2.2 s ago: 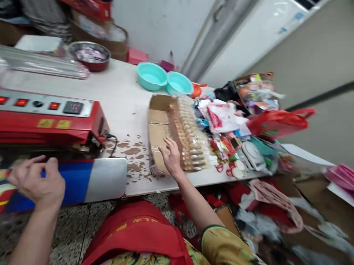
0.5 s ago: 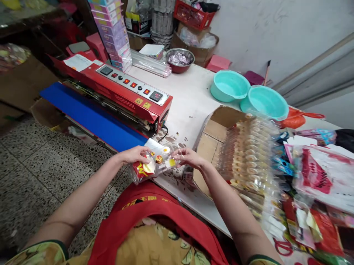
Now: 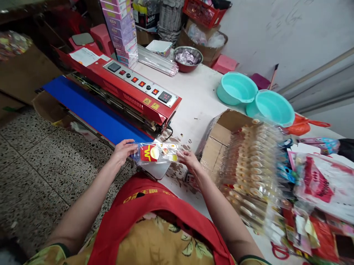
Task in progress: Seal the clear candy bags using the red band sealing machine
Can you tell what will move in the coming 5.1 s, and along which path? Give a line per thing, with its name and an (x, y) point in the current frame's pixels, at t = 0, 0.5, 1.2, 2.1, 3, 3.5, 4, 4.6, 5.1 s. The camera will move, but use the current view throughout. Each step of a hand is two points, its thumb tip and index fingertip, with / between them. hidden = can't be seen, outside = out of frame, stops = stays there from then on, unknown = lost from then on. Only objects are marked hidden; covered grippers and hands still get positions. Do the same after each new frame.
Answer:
clear candy bag with red fries design: (157, 153) (150, 155) (143, 155) (148, 156) (150, 155) (148, 155) (155, 155) (146, 161) (147, 158)
left hand: (139, 146)/(135, 142) (120, 148)/(116, 146) (154, 160)/(152, 150) (156, 161)/(154, 152) (154, 154)/(157, 154) (155, 154)/(155, 155) (156, 154)/(156, 156) (168, 143)/(168, 145) (160, 135)/(156, 135)
right hand: (175, 152)/(178, 157) (177, 154)/(180, 158) (164, 151)/(165, 151) (177, 151)/(175, 150) (174, 151)/(177, 149) (176, 147)/(178, 145) (172, 145)/(173, 144) (160, 154)/(162, 147) (164, 143)/(165, 143)

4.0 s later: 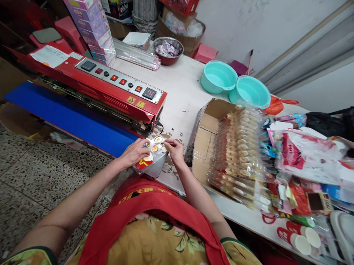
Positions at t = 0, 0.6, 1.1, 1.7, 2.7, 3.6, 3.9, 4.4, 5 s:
clear candy bag with red fries design: (148, 155) (140, 163) (141, 160) (133, 149) hidden hidden hidden hidden hidden
clear candy bag with red fries design: hidden hidden hidden hidden hidden (236, 185) (251, 188) (184, 161) (147, 162)
shallow cardboard box of candy bags: (228, 149) (228, 149) (228, 149) (228, 149) (224, 152) (216, 142) stops
left hand: (149, 153)/(150, 156) (159, 141)/(159, 143) (151, 133)/(147, 135) (136, 129)/(130, 128) (195, 144)/(193, 136) (225, 196)/(230, 194) (246, 192)/(237, 183) (193, 148)/(185, 137) (147, 160)/(150, 150)
right hand: (164, 142)/(165, 141) (152, 154)/(154, 146) (156, 141)/(157, 142) (152, 127)/(156, 127) unknown

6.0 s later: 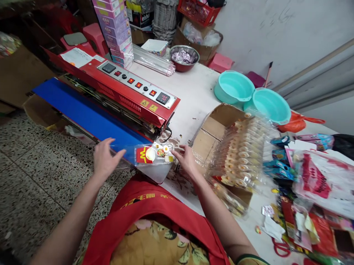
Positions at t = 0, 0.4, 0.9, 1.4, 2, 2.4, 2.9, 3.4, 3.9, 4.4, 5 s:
left hand: (126, 151)/(117, 141) (155, 164)/(155, 149) (155, 164)/(155, 149) (155, 164)/(155, 150) (154, 164)/(154, 150) (154, 163)/(153, 150) (153, 163)/(153, 150) (153, 163)/(153, 151) (153, 163)/(152, 151) (152, 158)/(157, 147) (149, 160)/(153, 155)

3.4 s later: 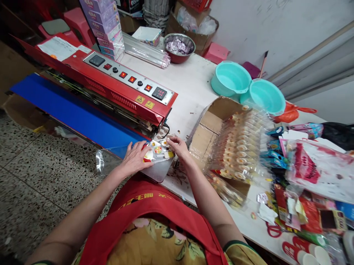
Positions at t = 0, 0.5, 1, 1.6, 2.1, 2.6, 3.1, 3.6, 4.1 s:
clear candy bag with red fries design: (141, 155) (143, 155) (142, 157) (144, 159) (143, 158) (144, 162) (143, 164) stops
left hand: (152, 163)/(151, 150) (152, 162)/(151, 150) (151, 158)/(155, 146) (148, 160)/(152, 155) (149, 158)/(152, 150) (152, 161)/(153, 158) (154, 161)/(153, 158) (149, 156)/(147, 155) (157, 151)/(155, 151)
right hand: (165, 140)/(169, 139) (167, 143)/(168, 139) (166, 149)/(168, 141) (165, 148)/(167, 142) (166, 148)/(167, 142) (166, 149)/(166, 143) (165, 150)/(165, 143) (165, 150)/(164, 143) (158, 161)/(161, 144)

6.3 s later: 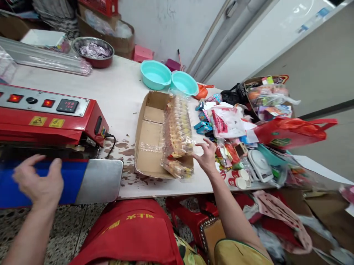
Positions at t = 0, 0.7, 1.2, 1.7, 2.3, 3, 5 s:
clear candy bag with red fries design: (180, 147) (169, 142) (98, 182) (88, 188) (84, 197) (71, 203) outside
left hand: (58, 161)/(43, 155) (135, 157)/(129, 141) (107, 167)/(110, 161) (105, 164)/(104, 168) (105, 166)/(102, 167) (94, 175)/(88, 163) (47, 162)/(34, 160)
right hand: (190, 151)/(194, 145) (194, 126)/(196, 128) (116, 154)/(122, 156) (111, 160)/(118, 163) (110, 162)/(118, 164) (105, 165)/(111, 165) (187, 143)/(194, 138)

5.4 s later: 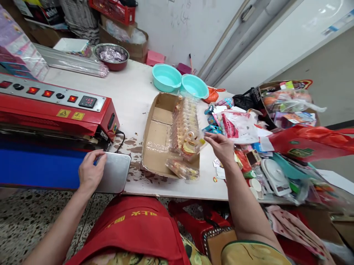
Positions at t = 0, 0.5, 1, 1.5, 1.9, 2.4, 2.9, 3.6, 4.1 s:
clear candy bag with red fries design: (191, 146) (131, 159) (109, 176) (85, 169) (49, 166) hidden hidden hidden hidden
clear candy bag with red fries design: hidden hidden hidden hidden hidden (185, 142) (188, 141) (113, 170) (103, 177)
left hand: (106, 155)/(105, 153) (126, 134)/(127, 130) (103, 138)/(103, 145) (83, 147)/(79, 147) (38, 145)/(28, 145) (77, 157)/(75, 154) (109, 154)/(109, 152) (108, 140)/(110, 139) (98, 144)/(96, 145)
right hand: (205, 137)/(207, 139) (144, 139)/(148, 139) (113, 147)/(119, 145) (102, 137)/(113, 136) (137, 143)/(142, 142) (198, 142)/(204, 136) (203, 131)/(204, 133) (121, 144)/(126, 144) (106, 146)/(116, 142)

